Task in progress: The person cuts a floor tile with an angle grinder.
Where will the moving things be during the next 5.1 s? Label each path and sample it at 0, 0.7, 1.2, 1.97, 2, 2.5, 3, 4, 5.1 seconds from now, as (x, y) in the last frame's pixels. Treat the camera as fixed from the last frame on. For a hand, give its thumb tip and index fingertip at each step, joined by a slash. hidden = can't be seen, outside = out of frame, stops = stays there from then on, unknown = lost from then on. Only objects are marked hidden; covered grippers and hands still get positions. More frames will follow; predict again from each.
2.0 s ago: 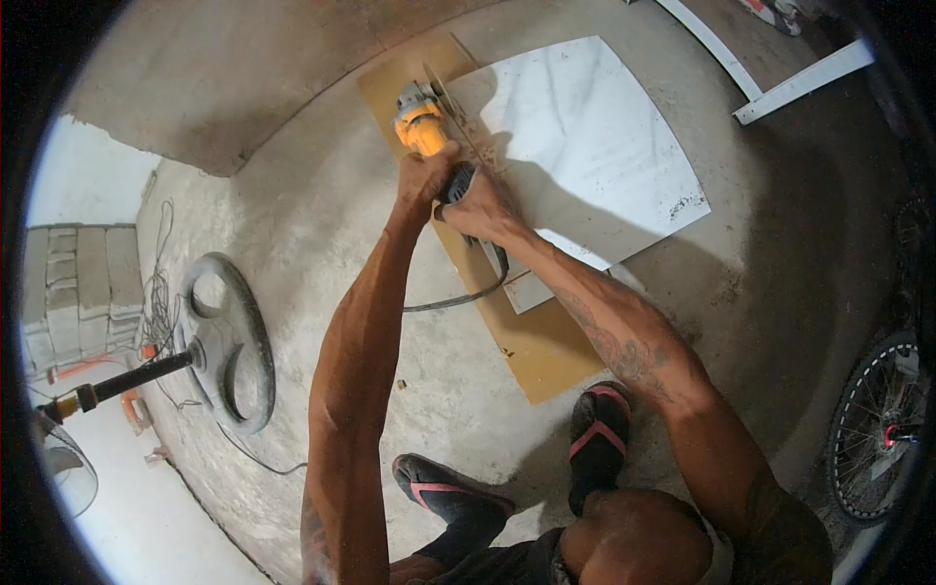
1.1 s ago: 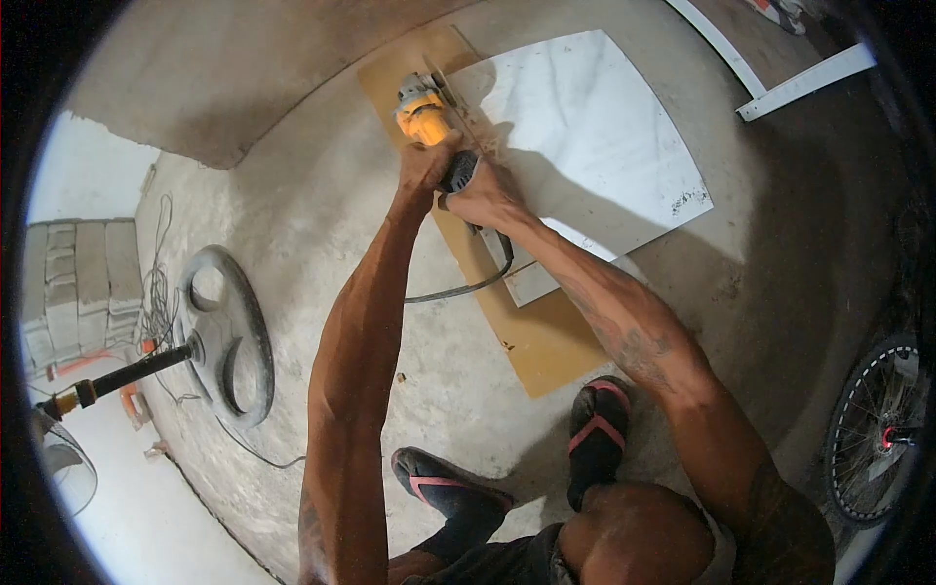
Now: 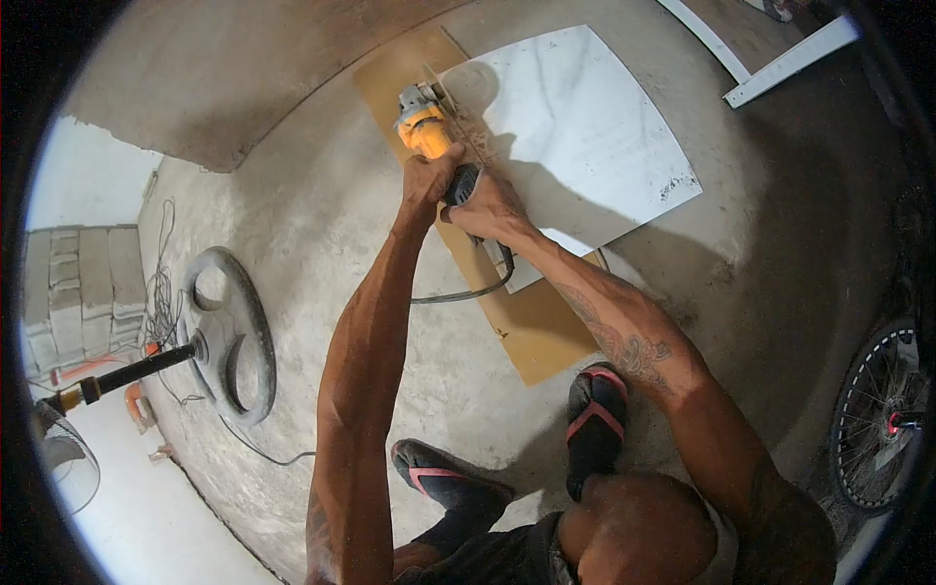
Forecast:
yellow and black angle grinder: (436, 142) (439, 143) (446, 154) (457, 173) (458, 173) (465, 185) (471, 199) (488, 229) (508, 264)
left hand: (460, 146)/(453, 162) (462, 149)/(455, 162) (468, 160)/(463, 172) (481, 181)/(474, 192) (482, 182)/(475, 193) (490, 192)/(483, 201) (498, 210)/(490, 216) (514, 238)/(506, 240) (538, 275)/(522, 271)
right hand: (445, 215)/(460, 190) (449, 217)/(458, 196) (459, 231)/(474, 196) (473, 255)/(489, 221) (474, 256)/(489, 222) (480, 266)/(497, 227) (486, 279)/(506, 244) (507, 311)/(529, 276) (520, 347)/(533, 298)

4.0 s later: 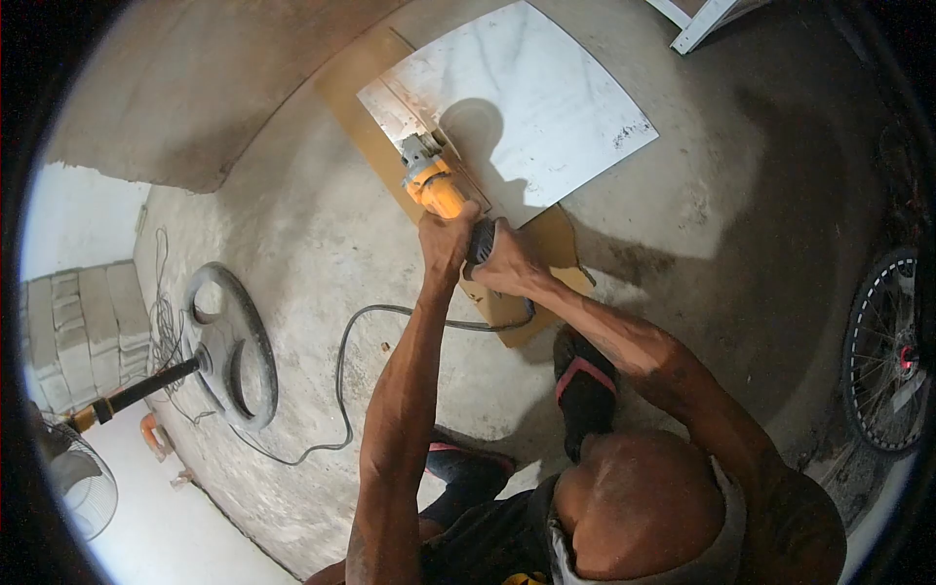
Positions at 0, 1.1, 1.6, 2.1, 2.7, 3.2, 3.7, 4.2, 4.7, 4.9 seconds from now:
yellow and black angle grinder: (446, 199) (468, 227) (475, 237) (485, 250) (490, 255) (470, 230) (441, 187) (409, 148) (388, 124) (386, 122)
left hand: (471, 203)/(465, 207) (497, 233)/(485, 233) (509, 241)/(492, 242) (518, 255)/(500, 253) (521, 258)/(506, 260) (501, 237)/(484, 234) (465, 195)/(458, 198) (434, 153)/(431, 161) (411, 129)/(410, 139) (408, 125)/(405, 136)
right hand: (473, 273)/(493, 239) (488, 303)/(497, 257) (501, 308)/(514, 265) (508, 327)/(524, 280) (519, 326)/(528, 285) (495, 306)/(512, 261) (467, 263)/(484, 229) (430, 215)/(440, 186) (405, 185)/(415, 165) (406, 179)/(417, 160)

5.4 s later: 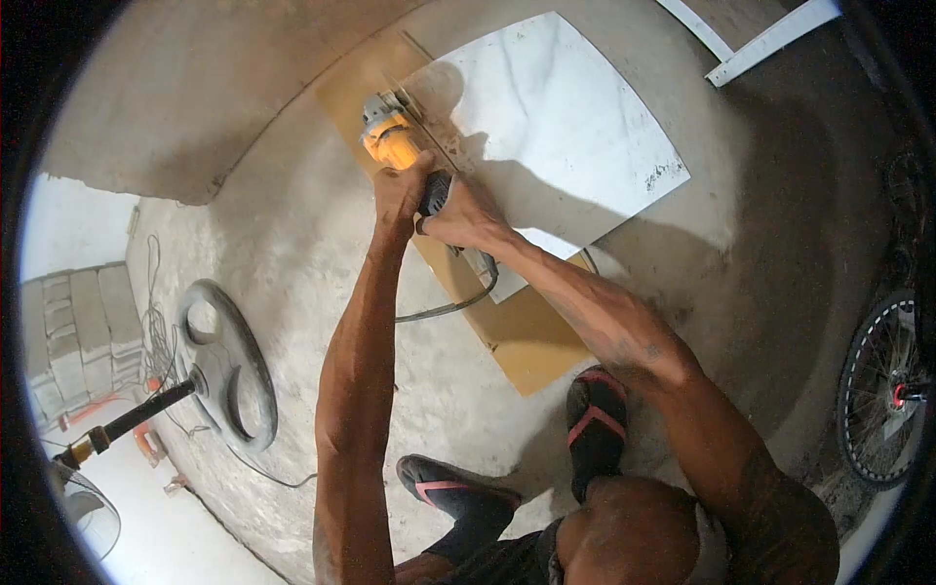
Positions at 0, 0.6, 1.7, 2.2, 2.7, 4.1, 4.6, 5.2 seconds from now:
yellow and black angle grinder: (402, 151) (413, 164) (430, 188) (442, 204) (444, 209) (471, 246) (468, 238) (474, 247)
left hand: (429, 154)/(426, 163) (439, 170)/(436, 180) (460, 195)/(455, 201) (471, 213)/(466, 219) (475, 217)/(467, 223) (500, 255)/(491, 256) (499, 251)/(490, 251) (504, 258)/(492, 257)
right hand: (424, 228)/(442, 201) (435, 237)/(451, 209) (456, 268)/(464, 236) (468, 290)/(488, 253) (473, 298)/(493, 260) (493, 333)/(512, 288) (493, 321)/(513, 285) (500, 322)/(518, 288)

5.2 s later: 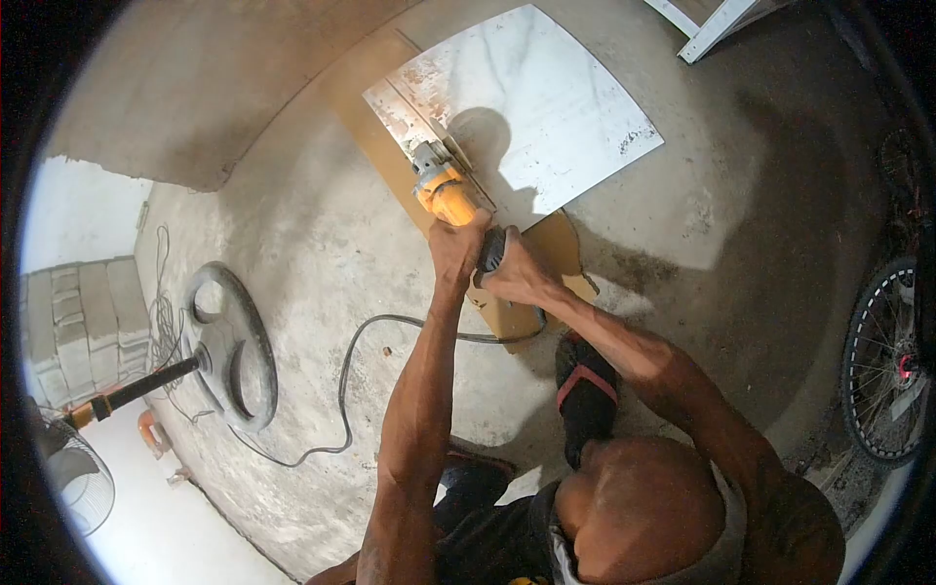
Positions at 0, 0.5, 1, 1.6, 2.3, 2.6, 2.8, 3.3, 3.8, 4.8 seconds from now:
yellow and black angle grinder: (456, 205) (465, 216) (471, 225) (478, 234) (482, 241) (486, 247) (489, 249) (491, 252) (484, 244) (349, 283)
left hand: (483, 212)/(474, 215) (494, 225)/(484, 227) (498, 234)/(491, 237) (506, 242)/(495, 244) (515, 247)/(500, 250) (518, 254)/(502, 254) (520, 255)/(503, 255) (523, 253)/(508, 258) (515, 252)/(499, 252) (355, 268)/(354, 268)
right hand: (483, 275)/(500, 244) (495, 291)/(506, 250) (497, 302)/(509, 262) (505, 309)/(518, 267) (508, 314)/(523, 274) (514, 319)/(527, 281) (516, 324)/(527, 285) (515, 324)/(529, 278) (510, 315)/(522, 280) (437, 337)/(425, 299)

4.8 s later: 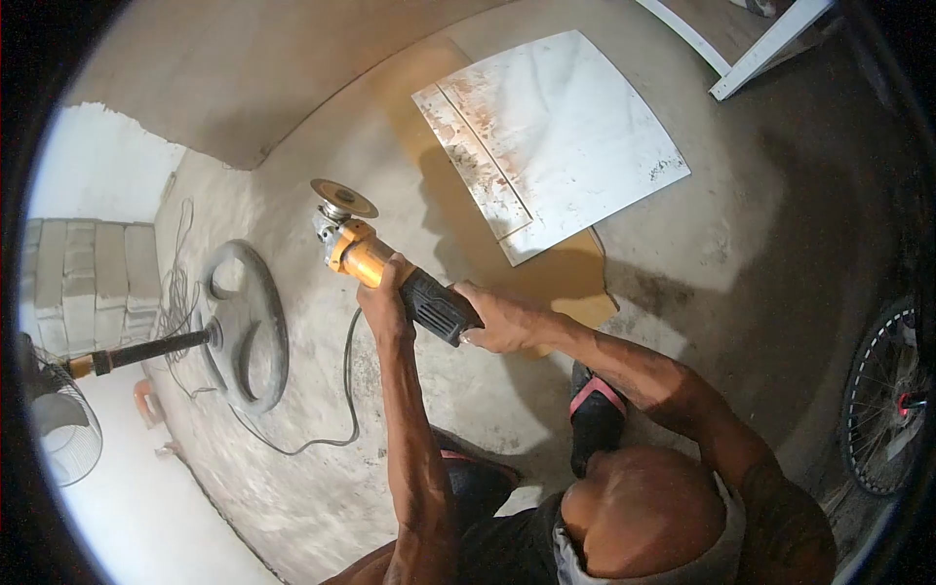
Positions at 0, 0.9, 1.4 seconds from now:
yellow and black angle grinder: (386, 272) (374, 246) (366, 241)
left hand: (394, 258)/(392, 259) (394, 239)/(394, 251) (385, 238)/(378, 249)
right hand: (467, 334)/(458, 297) (411, 299)/(424, 272) (394, 291)/(410, 261)

